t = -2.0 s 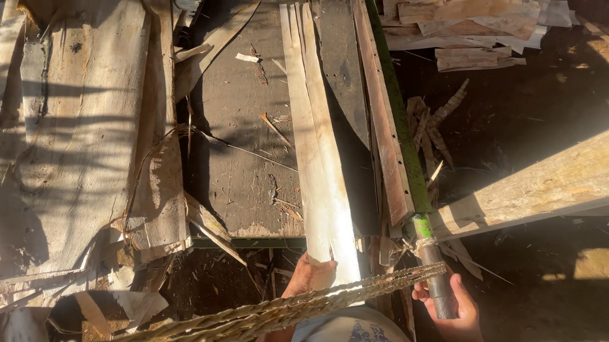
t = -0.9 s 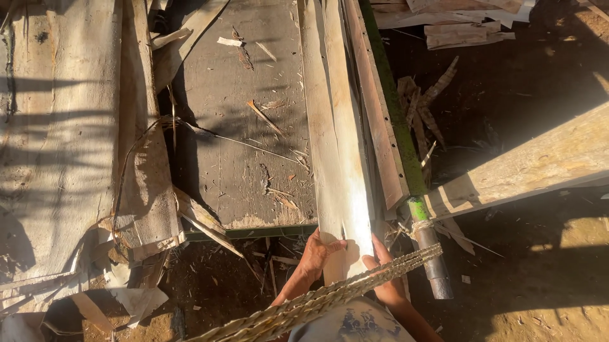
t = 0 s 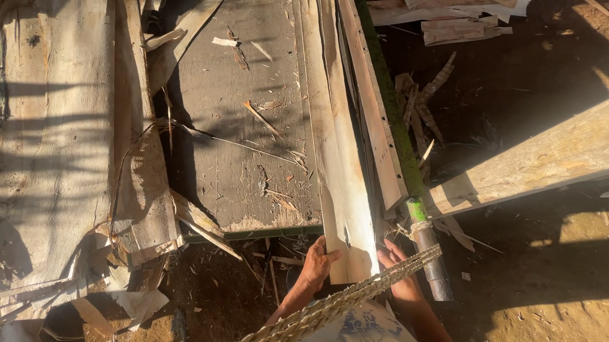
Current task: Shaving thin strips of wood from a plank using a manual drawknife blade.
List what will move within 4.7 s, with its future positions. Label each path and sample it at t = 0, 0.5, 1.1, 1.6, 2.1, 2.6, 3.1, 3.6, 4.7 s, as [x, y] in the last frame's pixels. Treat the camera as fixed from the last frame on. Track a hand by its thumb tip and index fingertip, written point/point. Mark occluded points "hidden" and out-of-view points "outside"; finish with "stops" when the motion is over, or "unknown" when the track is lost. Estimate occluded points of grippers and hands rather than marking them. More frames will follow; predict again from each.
long pale wood veneer strip: [339, 143] [341, 140] [344, 140] [345, 142] [345, 121] [344, 119] [342, 130] [342, 138] [339, 123]
left hand: [342, 252]/[335, 235] [340, 251]/[332, 234] [347, 244]/[338, 229] [348, 251]/[336, 237] [346, 209]/[332, 197] [346, 197]/[332, 185] [343, 222]/[331, 209] [343, 234]/[328, 222] [340, 199]/[328, 187]
right hand: [383, 255]/[384, 241] [426, 269]/[423, 247] [427, 272]/[425, 244] [401, 277]/[406, 256] [412, 270]/[419, 243] [411, 262]/[421, 235] [430, 260]/[434, 229] [428, 263]/[434, 231] [405, 261]/[418, 234]

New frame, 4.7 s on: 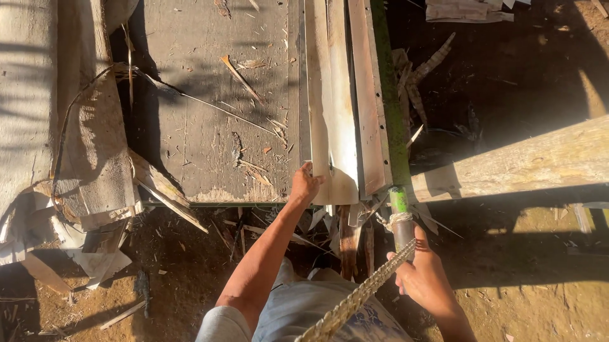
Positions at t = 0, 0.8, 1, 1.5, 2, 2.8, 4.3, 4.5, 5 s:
long pale wood veneer strip: [331, 95] [333, 105] [321, 97] [302, 88] [316, 86] [329, 127] [314, 131] [315, 130] [307, 134]
green lever blade with metal handle: [381, 105] [368, 117] [370, 112] [384, 97] [387, 108] [389, 98] stops
left hand: [324, 178]/[311, 164] [327, 177]/[313, 163] [312, 180]/[297, 167] [290, 205]/[287, 189] [321, 243]/[306, 213] [317, 248]/[313, 231] [314, 149]/[308, 150] [314, 149]/[309, 148] [303, 149]/[302, 150]
right hand: [387, 253]/[402, 226] [371, 250]/[382, 234] [373, 253]/[382, 239] [390, 249]/[398, 236] [393, 254]/[397, 236] [356, 256]/[354, 242] [360, 290]/[370, 262] [361, 291]/[370, 262] [358, 286]/[368, 258]

